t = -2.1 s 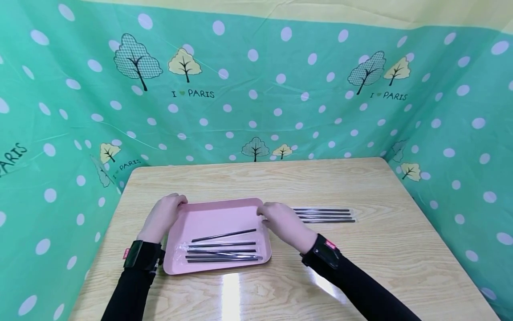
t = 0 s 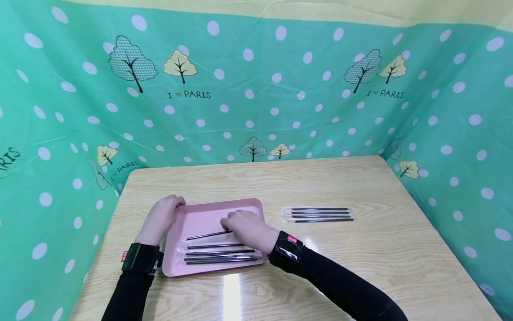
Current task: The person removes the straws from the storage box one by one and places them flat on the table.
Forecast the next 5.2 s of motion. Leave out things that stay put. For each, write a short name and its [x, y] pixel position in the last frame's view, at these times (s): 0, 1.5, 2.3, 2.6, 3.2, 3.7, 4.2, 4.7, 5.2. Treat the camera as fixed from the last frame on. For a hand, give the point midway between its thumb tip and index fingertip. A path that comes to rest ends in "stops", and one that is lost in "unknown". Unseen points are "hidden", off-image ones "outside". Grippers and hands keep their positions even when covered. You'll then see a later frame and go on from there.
wrapped black straw: [220, 234] [318, 223] stops
right hand: [231, 231] [328, 227] [331, 225] [330, 224] [331, 223] [325, 224] [293, 221] [245, 216] [217, 238]

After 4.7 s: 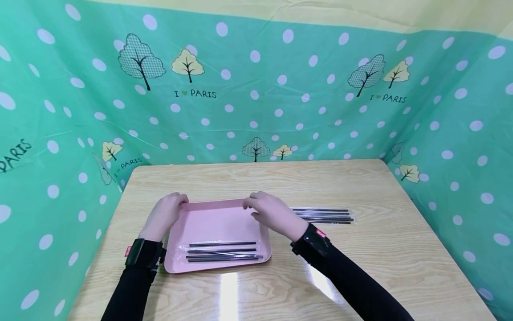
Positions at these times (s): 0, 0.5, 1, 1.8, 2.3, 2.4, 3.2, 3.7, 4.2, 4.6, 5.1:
wrapped black straw: [222, 243] [222, 243] [222, 244] [223, 244] [222, 241] [221, 239] [233, 234] [264, 224] [288, 220] [309, 226] [322, 226]
right hand: [248, 215] [220, 236] [222, 245] [222, 245] [222, 240] [222, 237] [237, 233] [267, 227] [292, 223] [313, 229] [326, 229]

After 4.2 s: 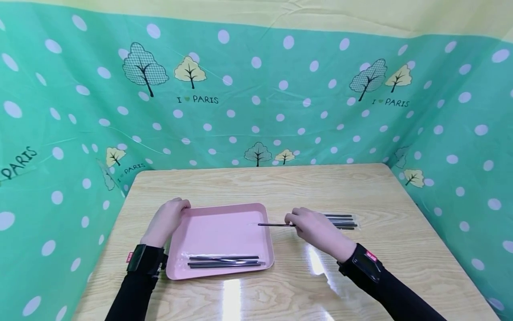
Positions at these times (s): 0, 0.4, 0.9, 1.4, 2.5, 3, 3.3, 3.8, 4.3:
wrapped black straw: [290, 225] [311, 231] [324, 231] stops
right hand: [294, 228] [316, 234] [329, 234] [328, 234] [330, 235] [321, 231] [312, 228] [291, 225] [260, 225]

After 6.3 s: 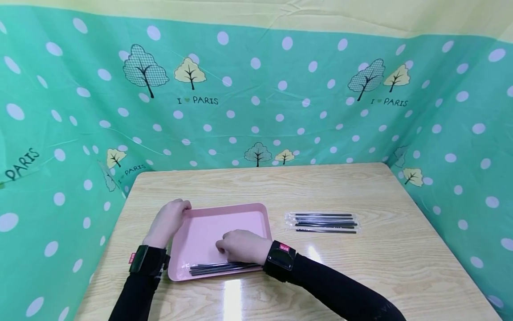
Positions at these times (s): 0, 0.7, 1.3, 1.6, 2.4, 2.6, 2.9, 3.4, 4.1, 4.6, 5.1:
wrapped black straw: [224, 264] [226, 261] [227, 262] [227, 258] [226, 244] [226, 243] [227, 243] [240, 240] [283, 233] [310, 230] [327, 230]
wrapped black straw: [232, 265] [232, 262] [233, 259] [233, 256] [230, 245] [231, 249] stops
right hand: [225, 256] [228, 264] [229, 261] [229, 258] [228, 245] [227, 246] [228, 245] [242, 243] [286, 237] [312, 234] [332, 235]

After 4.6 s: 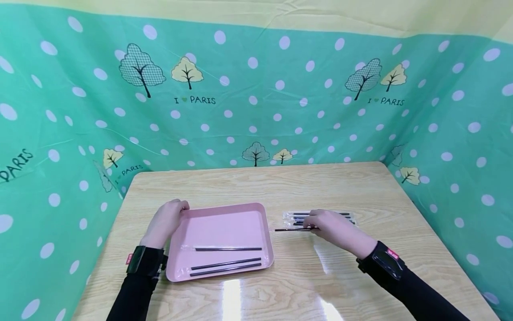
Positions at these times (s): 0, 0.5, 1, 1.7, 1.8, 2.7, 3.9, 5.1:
wrapped black straw: [308, 229] [325, 229] [325, 230] stops
right hand: [310, 233] [329, 234] [329, 234] [330, 234] [330, 234] [330, 234] [275, 225] [229, 248]

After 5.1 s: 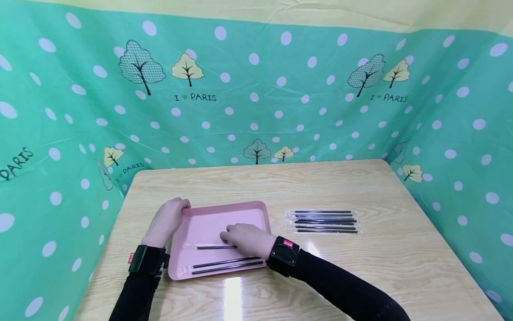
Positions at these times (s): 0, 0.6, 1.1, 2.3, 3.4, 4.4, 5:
wrapped black straw: [230, 247] [231, 246] [231, 243] [234, 233] [249, 229] [290, 224] [323, 223]
right hand: [230, 246] [229, 246] [230, 243] [237, 234] [251, 231] [294, 225] [328, 226]

